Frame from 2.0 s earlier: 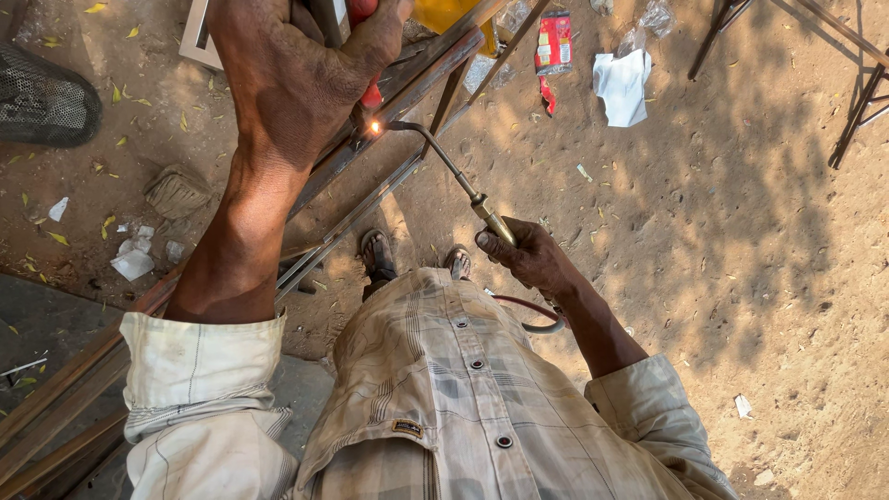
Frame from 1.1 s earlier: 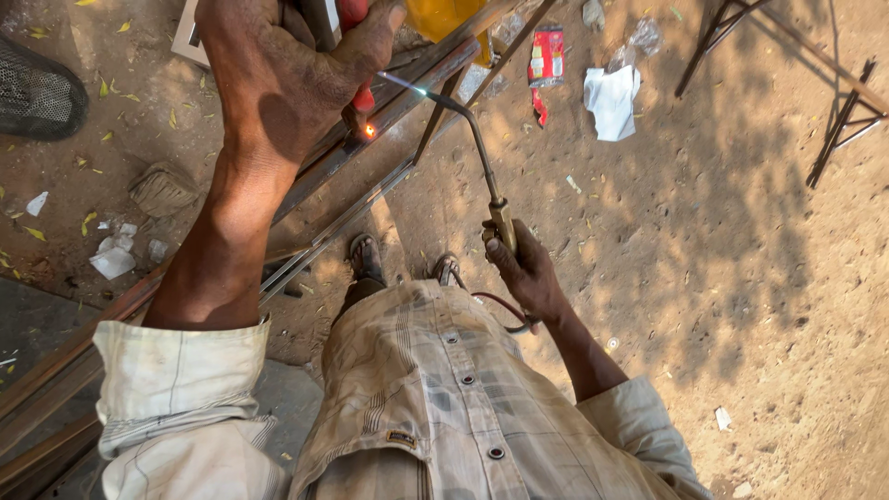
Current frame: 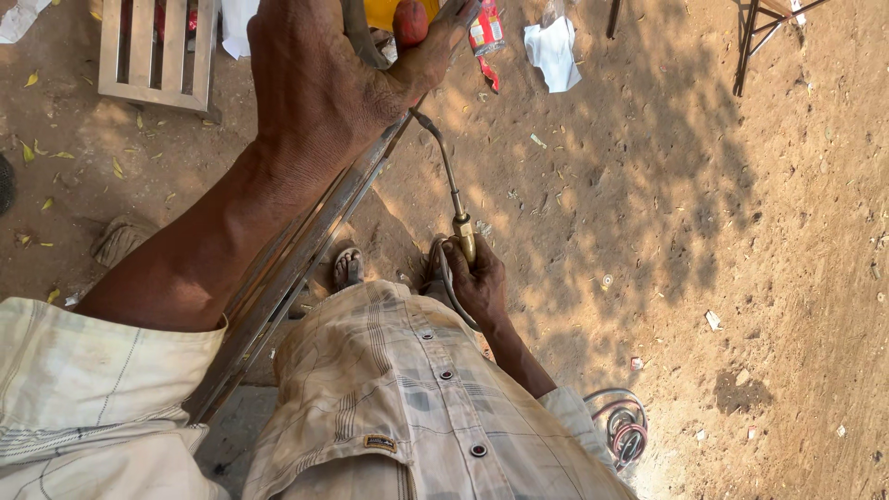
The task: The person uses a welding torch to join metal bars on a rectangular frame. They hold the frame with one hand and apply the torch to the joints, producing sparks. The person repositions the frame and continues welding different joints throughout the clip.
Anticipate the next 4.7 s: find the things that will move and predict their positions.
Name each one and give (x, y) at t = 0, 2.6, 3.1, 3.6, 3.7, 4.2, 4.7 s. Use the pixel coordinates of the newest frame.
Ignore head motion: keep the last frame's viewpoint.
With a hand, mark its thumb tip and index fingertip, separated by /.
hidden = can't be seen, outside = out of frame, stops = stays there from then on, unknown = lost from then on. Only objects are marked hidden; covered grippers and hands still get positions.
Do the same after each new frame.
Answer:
brass gas welding torch: (460, 217) (453, 240) stops
red-handled pliers: (392, 39) hidden hidden hidden (394, 7) (389, 0) outside

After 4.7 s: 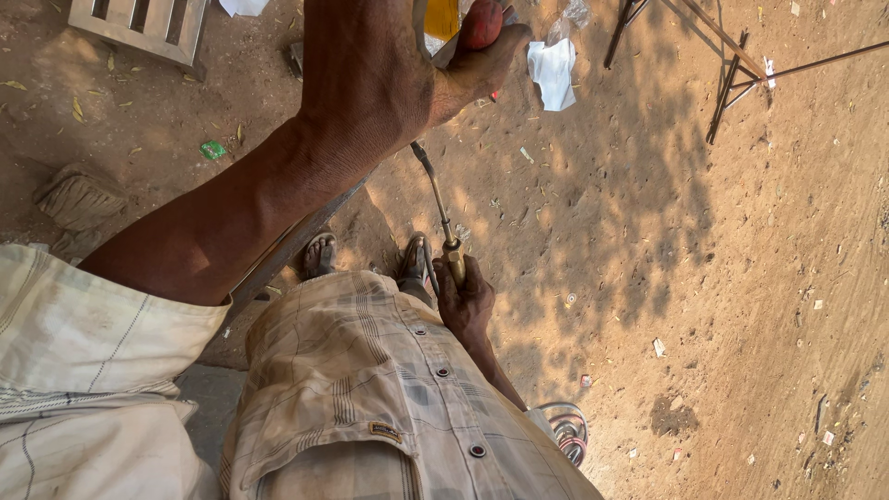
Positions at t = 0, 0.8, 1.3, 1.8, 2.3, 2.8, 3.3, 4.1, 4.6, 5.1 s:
brass gas welding torch: (451, 244) (449, 241) (451, 236) (453, 236) (451, 237) (508, 250) (593, 269) (785, 138) (784, 104) outside
red-handled pliers: (465, 32) (462, 18) (463, 11) (467, 8) (466, 15) (448, 21) outside (703, 186) (732, 181) (849, 92)
left hand: (512, 44)/(472, 45) (504, 34)/(476, 7) (502, 31)/outside (503, 34)/outside (503, 39)/outside (505, 56)/(465, 3) outside (717, 137)/(685, 153) (730, 127)/(720, 141) (651, 111)/(655, 125)
right hand: (440, 264)/(446, 261) (439, 261)/(446, 259) (439, 258)/(446, 256) (441, 257)/(448, 255) (439, 258)/(447, 258) (475, 268)/(476, 257) (561, 287)/(555, 274) (711, 214)/(696, 189) (756, 182)/(727, 182) (876, 98)/(856, 94)

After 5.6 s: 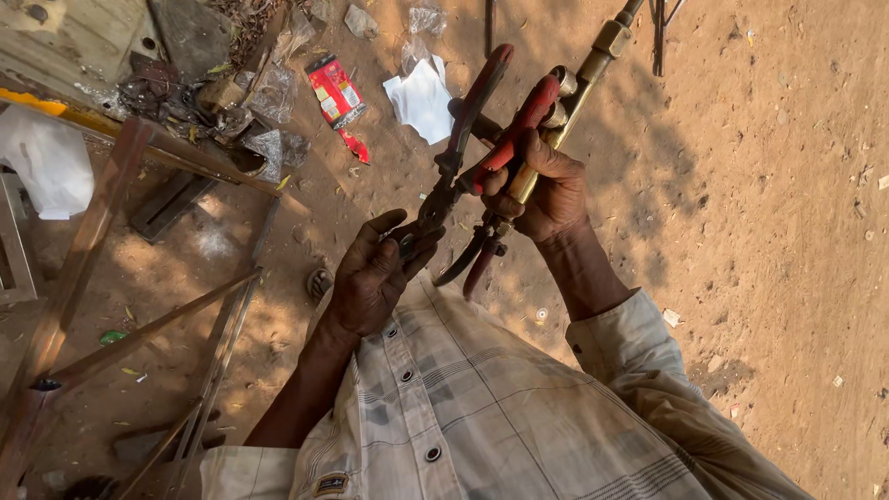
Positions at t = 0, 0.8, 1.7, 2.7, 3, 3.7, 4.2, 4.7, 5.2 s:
brass gas welding torch: (611, 39) outside (380, 124) (294, 272) (254, 285) (231, 281) (233, 280) (219, 281) (226, 275)
red-handled pliers: (472, 156) (419, 134) (329, 243) outside outside outside outside outside outside
left hand: (390, 240)/(404, 215) (359, 227)/(374, 201) (367, 220)/(295, 170) outside outside outside outside outside outside
right hand: (538, 133)/(510, 119) (481, 118)/(461, 99) (378, 231)/(363, 214) (300, 307)/(307, 295) (266, 320)/(275, 313) (247, 318)/(262, 313) (257, 321)/(276, 323) (237, 318)/(253, 314) (244, 312)/(265, 315)

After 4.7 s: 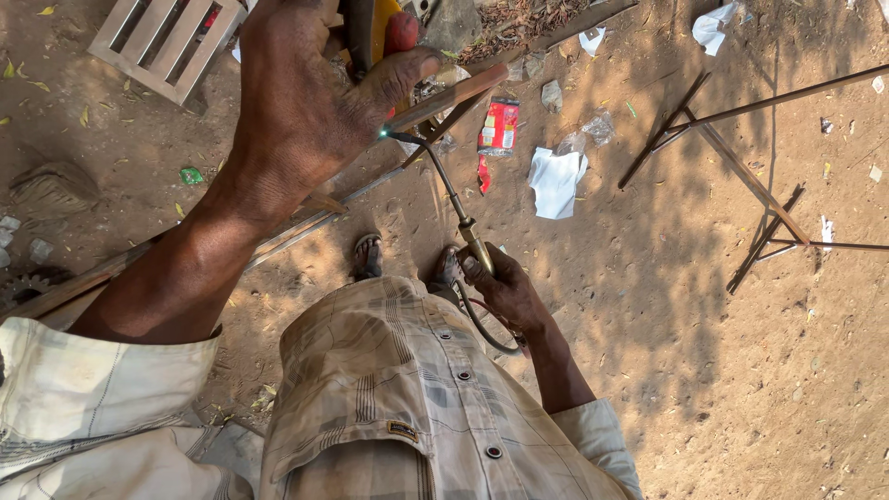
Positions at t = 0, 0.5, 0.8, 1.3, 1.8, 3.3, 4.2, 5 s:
left hand: (422, 61)/(394, 40) (425, 68)/(392, 47) (423, 65)/(387, 53) (420, 67)/(391, 57) (419, 72)/(391, 52) (434, 65)/(397, 63) (429, 63)/(393, 59) (425, 57)/(390, 45)

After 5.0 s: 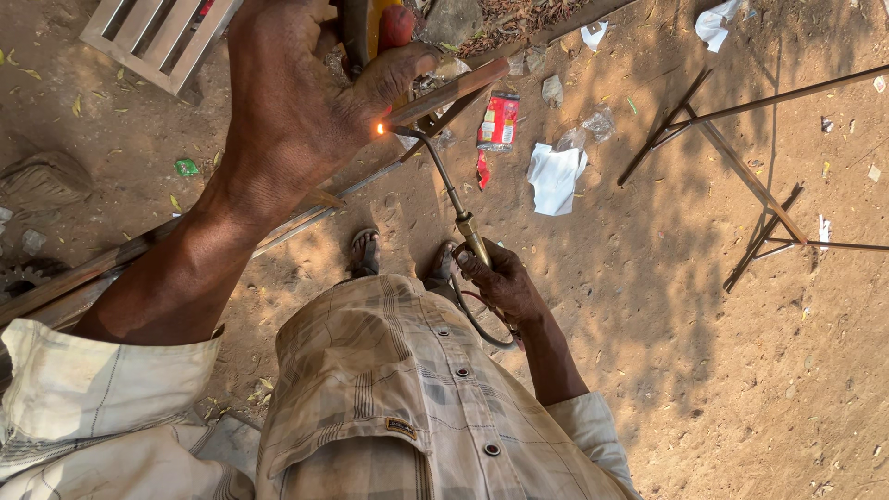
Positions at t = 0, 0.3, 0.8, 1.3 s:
brass gas welding torch: (464, 219) (466, 219) (465, 218) (481, 234)
left hand: (422, 57)/(387, 45) (424, 54)/(388, 47) (423, 58)/(390, 43) (420, 53)/(381, 26)
right hand: (461, 256)/(454, 258) (462, 254)/(454, 255) (463, 256)/(454, 256) (466, 262)/(470, 247)

